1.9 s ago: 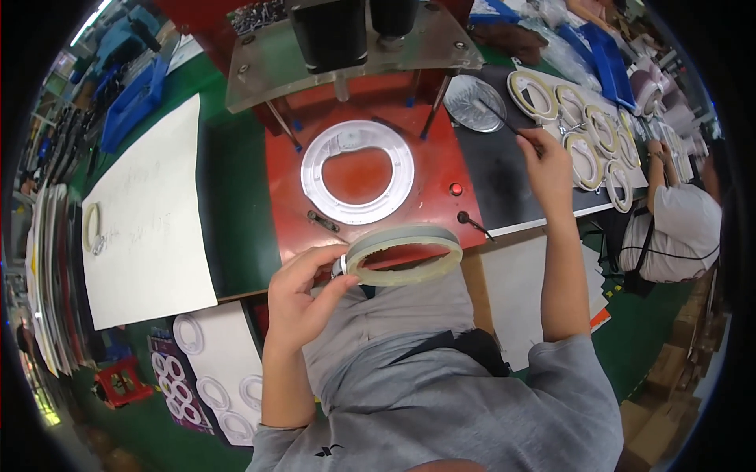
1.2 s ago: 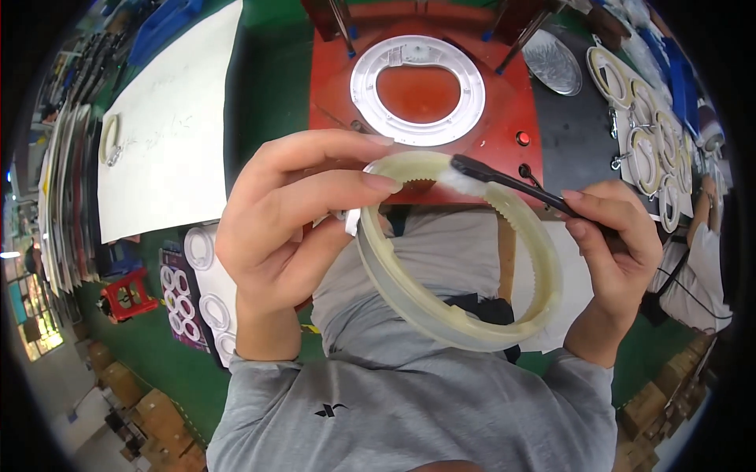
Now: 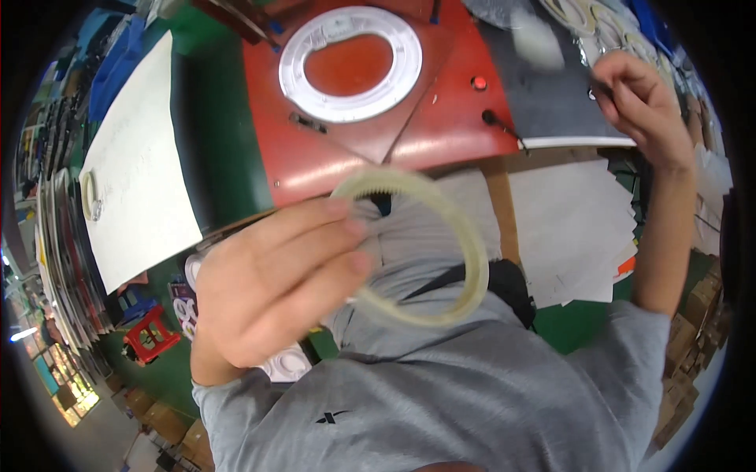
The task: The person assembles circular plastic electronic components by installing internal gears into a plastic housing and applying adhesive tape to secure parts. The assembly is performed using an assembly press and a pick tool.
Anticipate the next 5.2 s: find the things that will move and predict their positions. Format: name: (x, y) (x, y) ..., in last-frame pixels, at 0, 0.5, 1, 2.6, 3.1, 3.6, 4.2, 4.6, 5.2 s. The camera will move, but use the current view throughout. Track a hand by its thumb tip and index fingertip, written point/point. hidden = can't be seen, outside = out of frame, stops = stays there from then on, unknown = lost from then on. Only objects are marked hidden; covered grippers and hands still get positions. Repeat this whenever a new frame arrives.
translucent yellowish gear ring with metal clasp: (409, 247) (360, 188) (359, 82) (329, 41) (334, 39) (325, 42) stops
black grease brush: (579, 71) (522, 42) (531, 52) stops
left hand: (340, 282)/(352, 252) (281, 223)/(265, 187) (301, 102)/(279, 94) (367, 69)/(338, 40) (361, 62)/(343, 36) (254, 126)/(238, 113) (248, 145)/(243, 132) (212, 224)/(167, 145) (272, 120)/(260, 113)
right hand: (616, 87)/(589, 76) (540, 62)/(543, 50) (328, 159)/(333, 114) unknown

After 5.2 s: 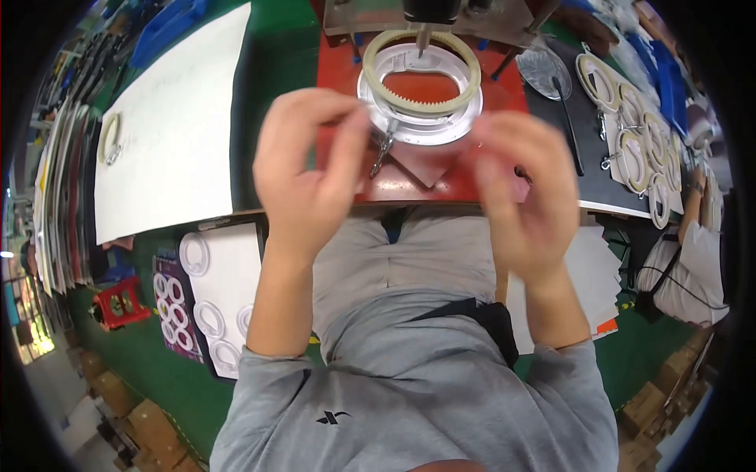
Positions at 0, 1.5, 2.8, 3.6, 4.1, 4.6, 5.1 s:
translucent yellowish gear ring with metal clasp: (422, 70) (419, 73) (419, 93) (424, 95) (421, 101) (422, 88) (415, 99)
left hand: (358, 119)/(351, 108) (386, 139)/(390, 131) (374, 119)/(365, 103) (380, 93)/(383, 77) stops
right hand: (470, 177)/(467, 142) (447, 117)/(436, 102) (438, 137)/(418, 118) (439, 95)/(446, 53) (419, 89)/(441, 48) (417, 88)/(448, 42) (419, 88)/(450, 49)

